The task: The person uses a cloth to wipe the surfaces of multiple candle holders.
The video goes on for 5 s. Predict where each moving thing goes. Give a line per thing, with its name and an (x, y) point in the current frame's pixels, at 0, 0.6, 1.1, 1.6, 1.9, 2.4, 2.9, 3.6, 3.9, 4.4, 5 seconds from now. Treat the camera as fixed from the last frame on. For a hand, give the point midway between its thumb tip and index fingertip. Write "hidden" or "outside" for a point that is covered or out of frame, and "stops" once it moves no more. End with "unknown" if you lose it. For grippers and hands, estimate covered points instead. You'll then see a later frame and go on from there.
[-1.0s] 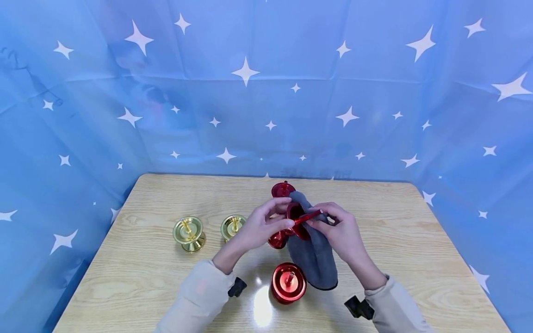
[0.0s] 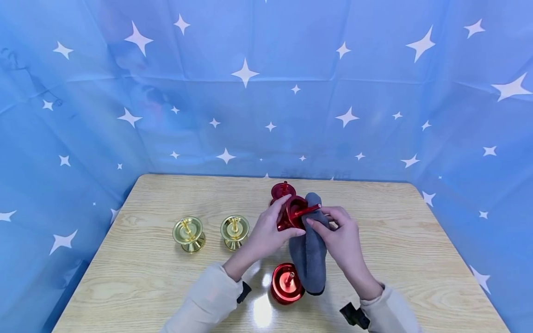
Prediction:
red metal candle holder: (292, 215) (293, 231) (289, 219) (289, 216) (292, 232) (289, 229) (289, 224) (290, 217) (291, 227) (293, 239) (278, 209)
dark gray cloth: (310, 248) (318, 245) (310, 249) (309, 251) (319, 245) (316, 250) (312, 252) (311, 253) (316, 252) (319, 242) (314, 239)
left hand: (305, 212) (303, 223) (296, 211) (300, 216) (300, 226) (297, 223) (298, 218) (300, 217) (302, 223) (300, 232) (283, 200)
right hand: (318, 216) (314, 218) (313, 218) (313, 219) (310, 221) (310, 221) (315, 222) (315, 221) (316, 222) (309, 224) (319, 221)

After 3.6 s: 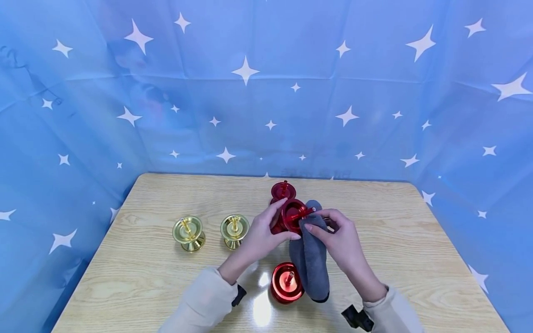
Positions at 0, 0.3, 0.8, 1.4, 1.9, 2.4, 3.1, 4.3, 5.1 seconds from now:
red metal candle holder: (291, 216) (291, 226) (293, 238) (278, 208) (288, 212) (295, 209) (292, 208) (292, 212) (291, 215)
dark gray cloth: (311, 253) (316, 251) (319, 241) (314, 238) stops
left hand: (300, 217) (302, 223) (300, 231) (283, 200) (292, 196) (301, 215) (298, 214) (294, 219) (295, 221)

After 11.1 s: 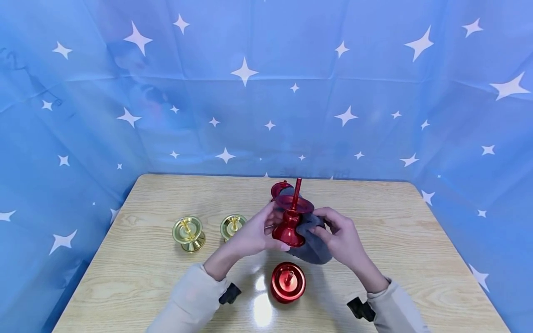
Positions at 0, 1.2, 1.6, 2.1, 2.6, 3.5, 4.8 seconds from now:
red metal candle holder: (291, 219) (288, 229) (285, 232) (285, 234) stops
red metal candle holder: (278, 191) (278, 191) (278, 191) (278, 191) (278, 191) (278, 200) (289, 199)
dark gray cloth: (311, 237) (333, 238) (331, 242) (331, 244) (330, 245) (328, 257) (331, 207)
left hand: (296, 223) (290, 223) (288, 227) (288, 230) (282, 214) (276, 201) (289, 190)
right hand: (316, 224) (340, 222) (342, 225) (342, 226) (341, 229) (338, 241) (352, 198)

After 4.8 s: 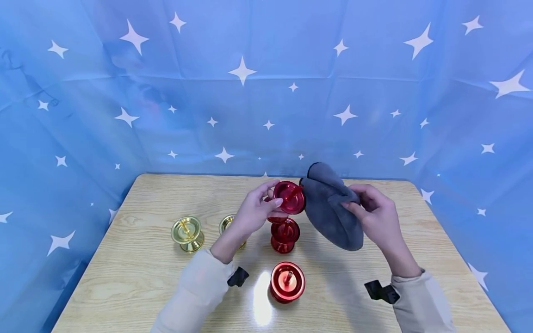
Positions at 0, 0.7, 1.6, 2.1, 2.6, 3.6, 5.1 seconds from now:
red metal candle holder: (286, 201) (291, 207) (291, 218) (292, 220) (295, 218) (294, 221) (297, 211)
dark gray cloth: (330, 206) (316, 208) (308, 213) (309, 217) (314, 217) (313, 223) (327, 220)
left hand: (288, 190) (295, 198) (299, 208) (300, 211) (299, 212) (299, 210) (298, 203)
right hand: (351, 198) (318, 204) (305, 220) (306, 219) (311, 218) (307, 223) (331, 205)

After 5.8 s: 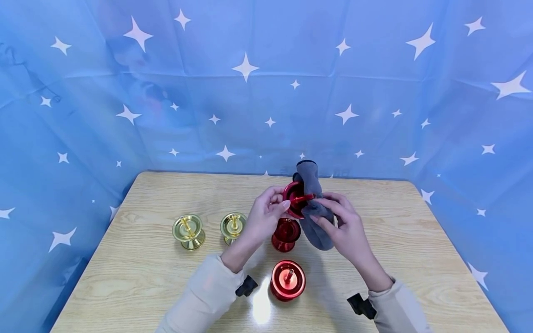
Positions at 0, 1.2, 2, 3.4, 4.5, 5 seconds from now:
red metal candle holder: (294, 201) (295, 212) (296, 200) (294, 201) (301, 224) (288, 202)
dark gray cloth: (315, 208) (315, 219) (309, 226) (308, 227) (315, 211) (320, 219)
left hand: (296, 197) (299, 200) (300, 200) (295, 196) (305, 215) (291, 196)

